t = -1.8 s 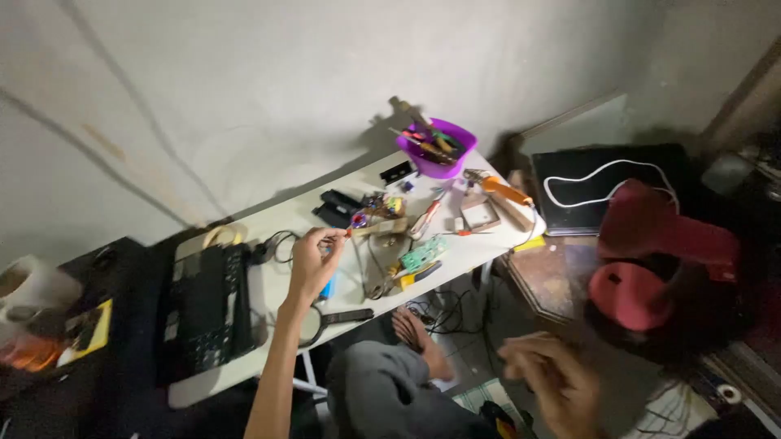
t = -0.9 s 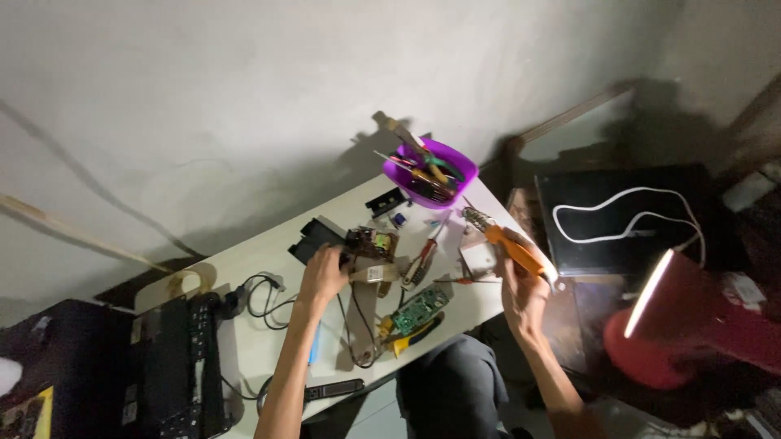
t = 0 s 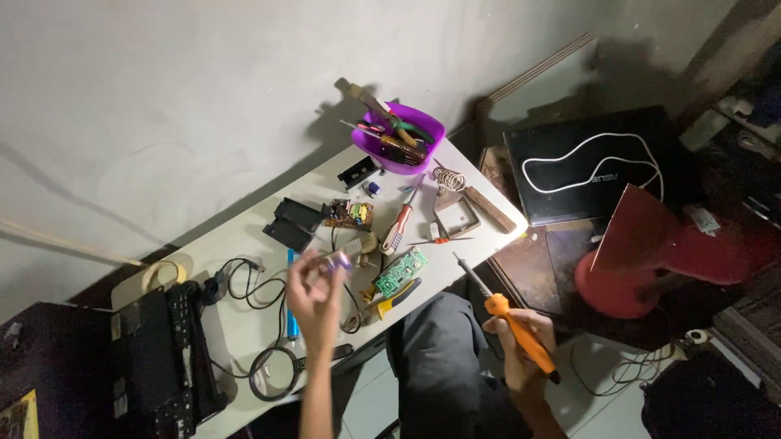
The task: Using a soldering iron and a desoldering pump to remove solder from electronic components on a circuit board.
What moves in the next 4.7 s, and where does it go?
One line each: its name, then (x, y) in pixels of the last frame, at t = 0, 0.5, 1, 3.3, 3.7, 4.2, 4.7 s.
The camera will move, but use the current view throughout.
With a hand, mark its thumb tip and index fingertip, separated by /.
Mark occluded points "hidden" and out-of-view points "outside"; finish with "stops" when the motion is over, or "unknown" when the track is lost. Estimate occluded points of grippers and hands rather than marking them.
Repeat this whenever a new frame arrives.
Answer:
orange-handled soldering iron: (506, 317) (465, 319) (464, 316) (494, 308) (503, 279) (506, 297) (491, 298)
small red spool of solder wire: (338, 262) (418, 331) (419, 346) hidden (349, 307) (380, 275) (396, 272)
left hand: (342, 269)/(320, 255) (421, 335)/(418, 326) (438, 342)/(431, 346) (321, 354)/(324, 363) (368, 295)/(371, 292) (394, 263)/(393, 262) (407, 262)/(407, 262)
right hand: (501, 323)/(510, 314) (446, 341)/(456, 336) (441, 340)/(450, 331) (510, 305)/(490, 291) (501, 287)/(503, 268) (505, 303)/(506, 296) (489, 305)/(492, 294)

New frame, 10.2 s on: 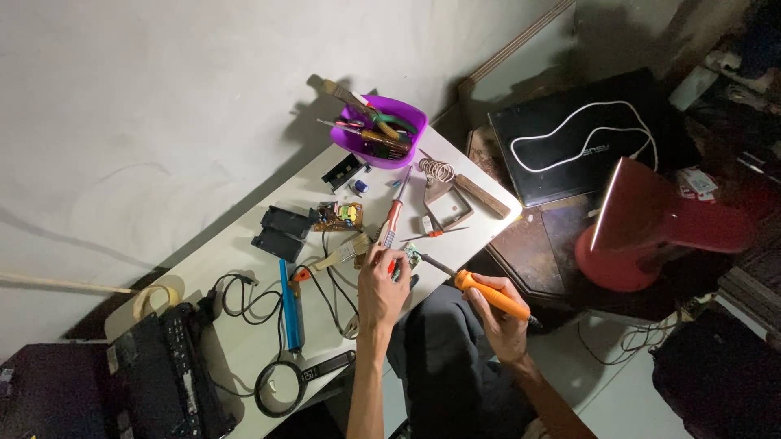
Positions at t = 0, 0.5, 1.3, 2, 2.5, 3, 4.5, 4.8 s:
orange-handled soldering iron: (472, 284) (472, 285) (472, 284) (491, 280) (499, 277) (494, 278) stops
small red spool of solder wire: (392, 267) (393, 268) (393, 267) (343, 270) (334, 284) stops
blue desoldering pump: (289, 307) (289, 307) (289, 307) (289, 307) (289, 307) (289, 307) (294, 319) (267, 326)
left hand: (404, 259)/(402, 261) (404, 259)/(403, 260) (404, 259)/(403, 261) (344, 275)/(348, 262) (327, 333)/(327, 308) (314, 374)/(306, 353) (247, 326)/(309, 335) (216, 327)/(280, 344)
right hand: (471, 294)/(474, 278) (470, 295)/(474, 279) (470, 295)/(474, 279) (492, 285)/(493, 274) (501, 282)/(502, 271) (496, 280)/(499, 270) (495, 288)/(498, 277) (496, 287)/(498, 276)

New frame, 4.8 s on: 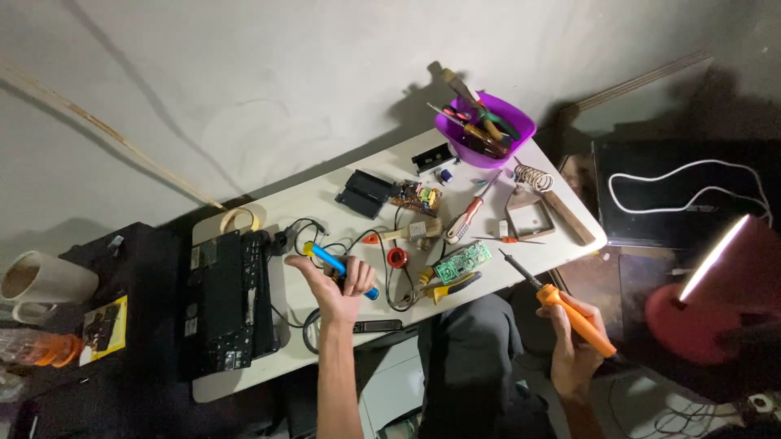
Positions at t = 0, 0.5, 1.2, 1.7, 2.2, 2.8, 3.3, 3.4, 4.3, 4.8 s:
orange-handled soldering iron: (555, 300) (555, 302) (549, 299) (544, 302) (537, 301) (532, 298) stops
blue desoldering pump: (340, 268) (347, 267) (321, 279) (392, 239) (429, 219) (431, 220) stops
left hand: (297, 255)/(343, 290) (306, 244)/(344, 282) (310, 270)/(325, 263) (385, 229)/(377, 206) (435, 224)/(408, 208) (440, 230)/(434, 218) (439, 225)/(412, 216) (440, 229)/(424, 216) (437, 231)/(438, 217) (438, 231)/(440, 216)
right hand: (557, 307)/(562, 298) (557, 308)/(561, 298) (551, 306)/(556, 296) (546, 309)/(548, 297) (538, 309)/(540, 294) (531, 307)/(535, 292) stops

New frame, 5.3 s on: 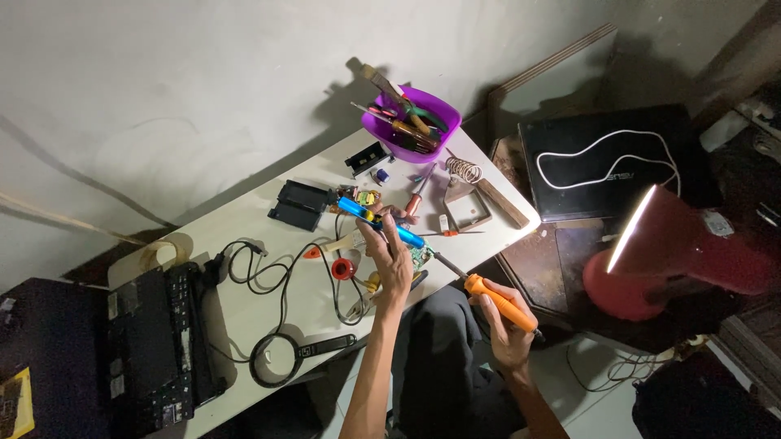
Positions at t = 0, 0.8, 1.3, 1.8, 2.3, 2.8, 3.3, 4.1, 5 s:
blue desoldering pump: (382, 223) (384, 223) (383, 224) (368, 234) (290, 303) (267, 321) (309, 271) (375, 218) (376, 220)
left hand: (389, 233)/(385, 220) (392, 234)/(388, 219) (398, 236)/(389, 220) (374, 229)/(374, 221) (224, 299)/(290, 319) (244, 317)/(266, 306) (296, 259)/(298, 254) (383, 210)/(356, 194) (384, 212)/(360, 193)
right hand: (483, 299)/(484, 283) (482, 298)/(484, 283) (482, 299)/(484, 282) (490, 301)/(492, 285) (502, 298)/(501, 285) (496, 302)/(498, 287) (489, 300)/(491, 285) (483, 296)/(484, 281) (483, 297)/(484, 282)

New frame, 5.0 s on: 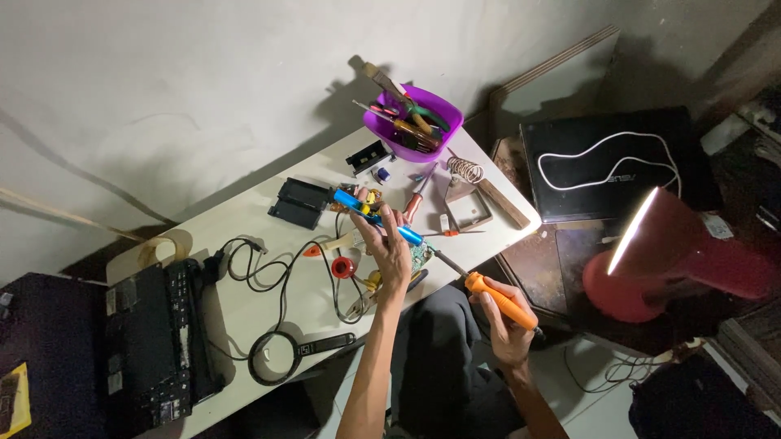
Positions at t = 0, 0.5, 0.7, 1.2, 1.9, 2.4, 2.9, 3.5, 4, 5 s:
left hand: (386, 210)/(362, 192) (391, 208)/(366, 187) (390, 209)/(367, 187) (388, 208)/(367, 187) (391, 208)/(367, 186) (389, 211)/(360, 193) (392, 219)/(386, 213) (402, 214)/(389, 213) (389, 216)/(356, 200) (392, 216)/(383, 217)

